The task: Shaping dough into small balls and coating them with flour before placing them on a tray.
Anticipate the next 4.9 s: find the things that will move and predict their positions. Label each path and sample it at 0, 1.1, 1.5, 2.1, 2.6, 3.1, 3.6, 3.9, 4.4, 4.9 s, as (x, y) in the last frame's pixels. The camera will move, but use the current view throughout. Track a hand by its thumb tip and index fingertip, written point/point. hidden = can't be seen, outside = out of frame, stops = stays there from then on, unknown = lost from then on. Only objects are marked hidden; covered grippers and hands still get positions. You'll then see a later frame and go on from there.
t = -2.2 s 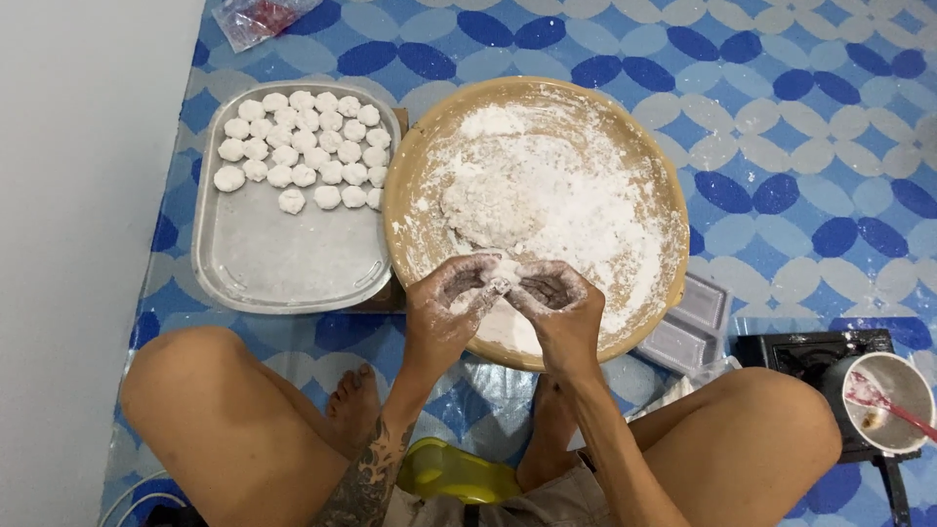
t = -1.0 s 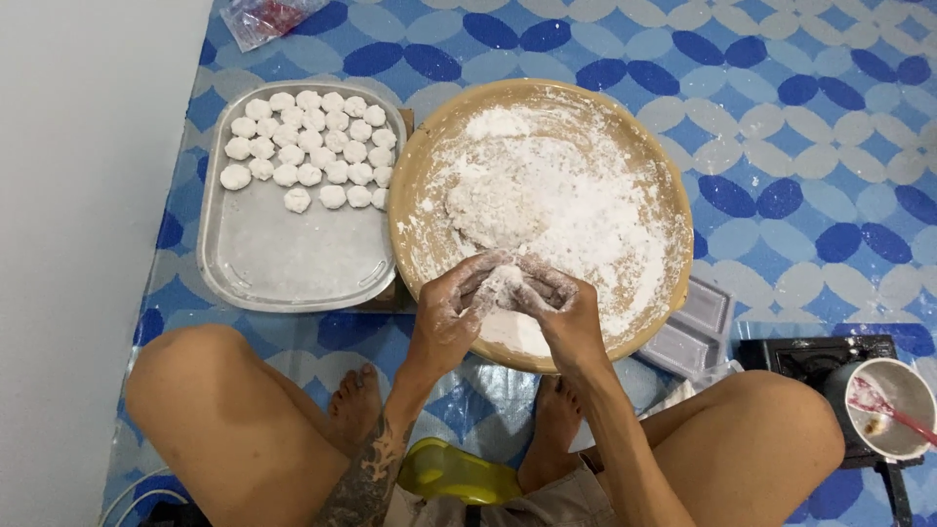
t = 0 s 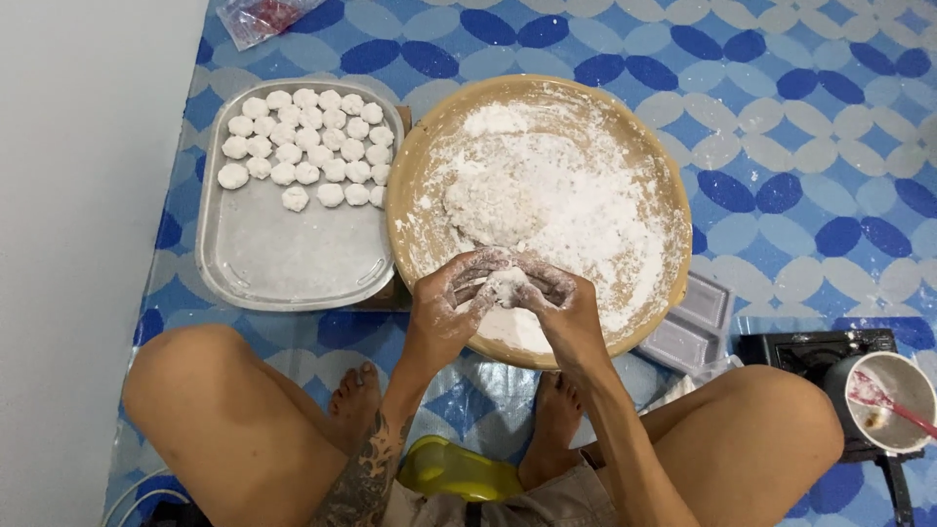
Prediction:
floured dough ball: (507, 284) (511, 276) (511, 274) (510, 277) (502, 265) (496, 277) stops
left hand: (497, 288)/(498, 261) (480, 294)/(490, 274) (489, 291)/(490, 267) (498, 283)/(501, 261) (483, 275)/(487, 254) (463, 285)/(459, 258) (460, 284)/(459, 255) (455, 280)/(456, 253) (477, 281)/(481, 259) (482, 283)/(482, 260)
right hand: (517, 286)/(517, 271) (521, 284)/(535, 265) (512, 289)/(527, 267) (520, 293)/(527, 276) (515, 293)/(525, 261) (508, 287)/(512, 272) (498, 278)/(504, 270) (485, 282)/(497, 269) (501, 275)/(504, 267) (505, 280)/(509, 270)

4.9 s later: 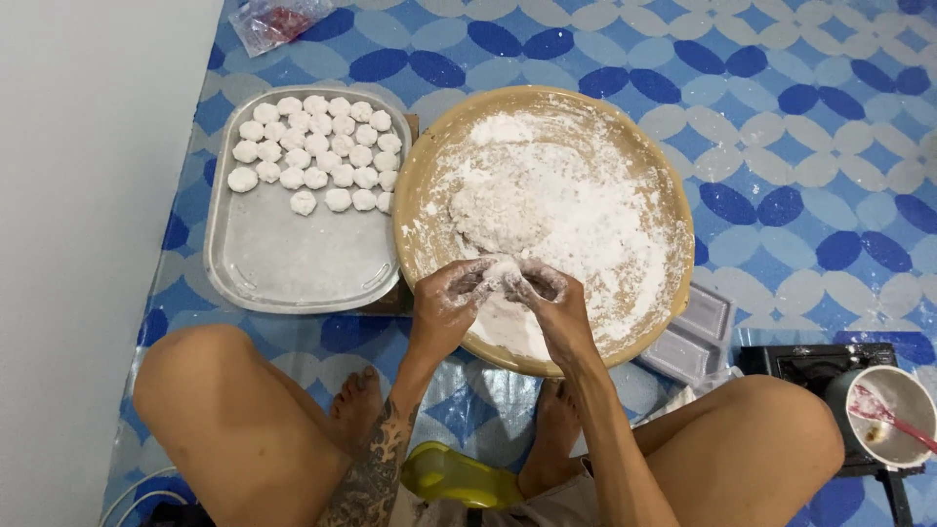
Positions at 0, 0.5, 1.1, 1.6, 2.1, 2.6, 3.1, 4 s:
floured dough ball: (502, 274) (500, 273) (501, 273) (499, 271) (487, 272) (320, 228) (299, 218) (298, 206)
floured dough ball: (303, 202) (303, 202) (303, 202) (303, 202) (303, 202) (303, 202) (315, 206) (324, 204)
left hand: (486, 282)/(486, 260) (488, 284)/(483, 248) (488, 284)/(483, 250) (482, 285)/(476, 255) (467, 285)/(464, 261) (306, 239)/(297, 221) (299, 237)/(277, 210) (380, 193)/(362, 166)
right hand: (509, 279)/(512, 270) (508, 278)/(510, 270) (511, 279)/(513, 273) (509, 273)/(508, 269) (493, 274)/(496, 268) (367, 265)/(374, 240) (336, 222)/(316, 209) (500, 218)/(499, 186)

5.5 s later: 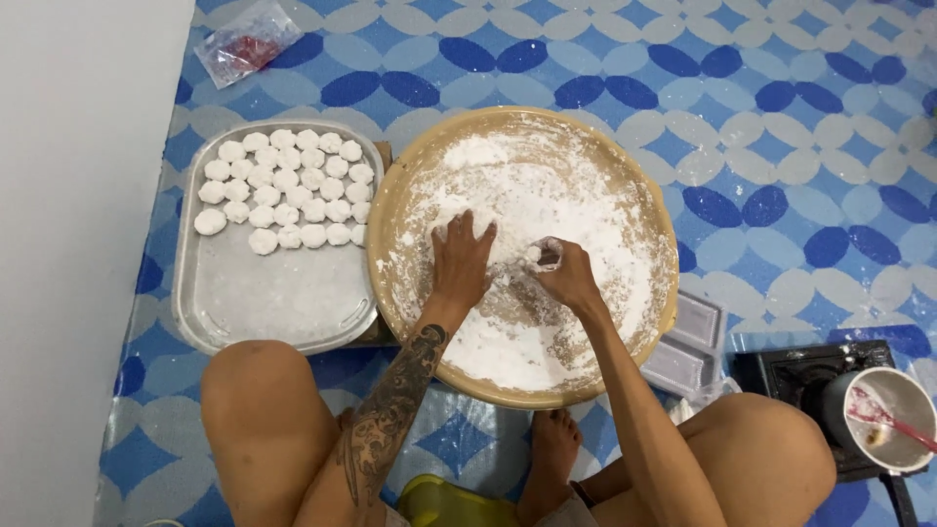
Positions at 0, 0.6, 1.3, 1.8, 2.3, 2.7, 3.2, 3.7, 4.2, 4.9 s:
small rough piece of dough: hidden hidden hidden hidden hidden hidden hidden hidden (539, 250) (522, 262)
left hand: (488, 276)/(491, 228) (490, 276)/(491, 230) (497, 277)/(491, 214) (450, 292)/(451, 255) (427, 325)/(433, 277) (423, 336)/(432, 292) (432, 333)/(440, 294) (439, 332)/(448, 294) (466, 312)/(490, 264) (469, 317)/(492, 266)
right hand: (523, 268)/(530, 255) (536, 258)/(539, 246) (557, 285)/(565, 254) (510, 308)/(511, 286) (499, 316)/(501, 286) (521, 286)/(522, 279) (498, 254)/(514, 242) (511, 261)/(517, 245) (533, 260)/(539, 244) (517, 280)/(522, 258)

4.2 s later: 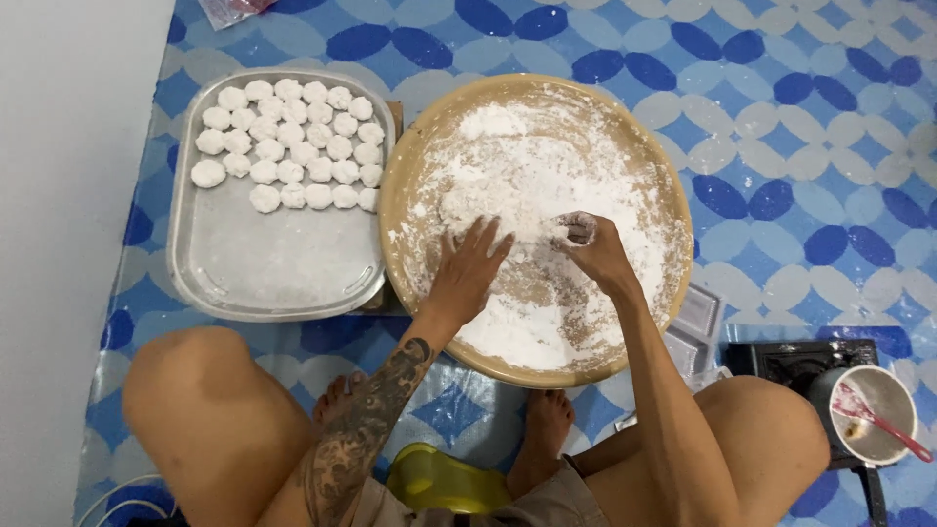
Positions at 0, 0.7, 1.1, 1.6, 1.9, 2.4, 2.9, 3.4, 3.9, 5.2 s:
small rough piece of dough: (558, 230) (540, 241) (544, 235) (568, 234) (583, 240) (551, 276) (511, 294) (509, 301) (475, 269) (458, 288)
left hand: (478, 288)/(507, 241) (481, 293)/(509, 243) (483, 292)/(509, 243) (483, 285)/(504, 247) (484, 288)/(504, 246) (508, 267)/(522, 233) (492, 294)/(510, 275) (504, 315)/(518, 289) (475, 279)/(483, 255) (458, 303)/(461, 247)
right hand: (551, 240)/(558, 224) (534, 259)/(540, 238) (529, 250)/(540, 239) (552, 236)/(569, 229) (565, 250)/(581, 238) (540, 289)/(559, 263) (523, 307)/(545, 260) (528, 311)/(550, 261) (539, 295)/(547, 273) (504, 320)/(497, 308)

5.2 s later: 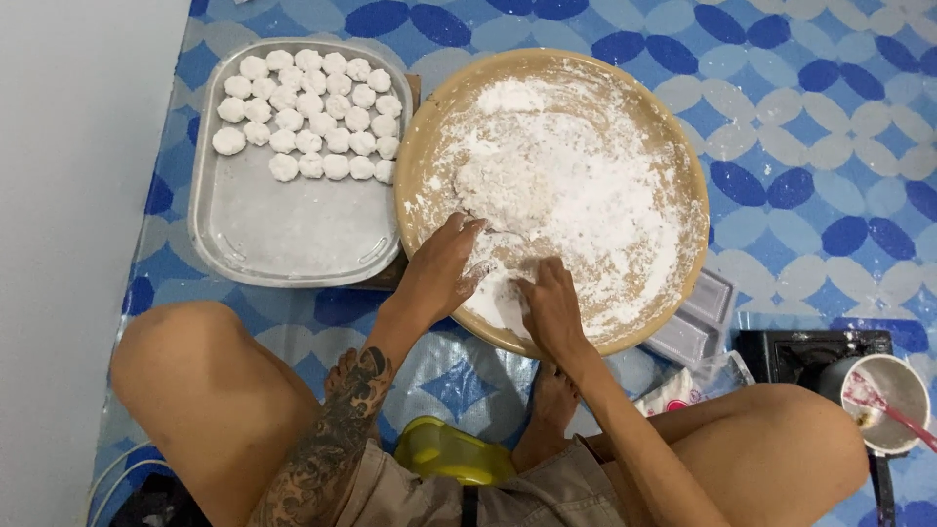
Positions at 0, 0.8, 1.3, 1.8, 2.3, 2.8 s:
left hand: (477, 274)/(483, 219) (473, 276)/(480, 224) (470, 277)/(478, 231) (476, 289)/(484, 256) (485, 267)/(480, 262) (500, 261)/(499, 257)
right hand: (521, 295)/(514, 283) (530, 293)/(522, 259) (536, 284)/(521, 263) (545, 260)/(530, 247) (552, 274)/(537, 250) (545, 281)/(533, 263)

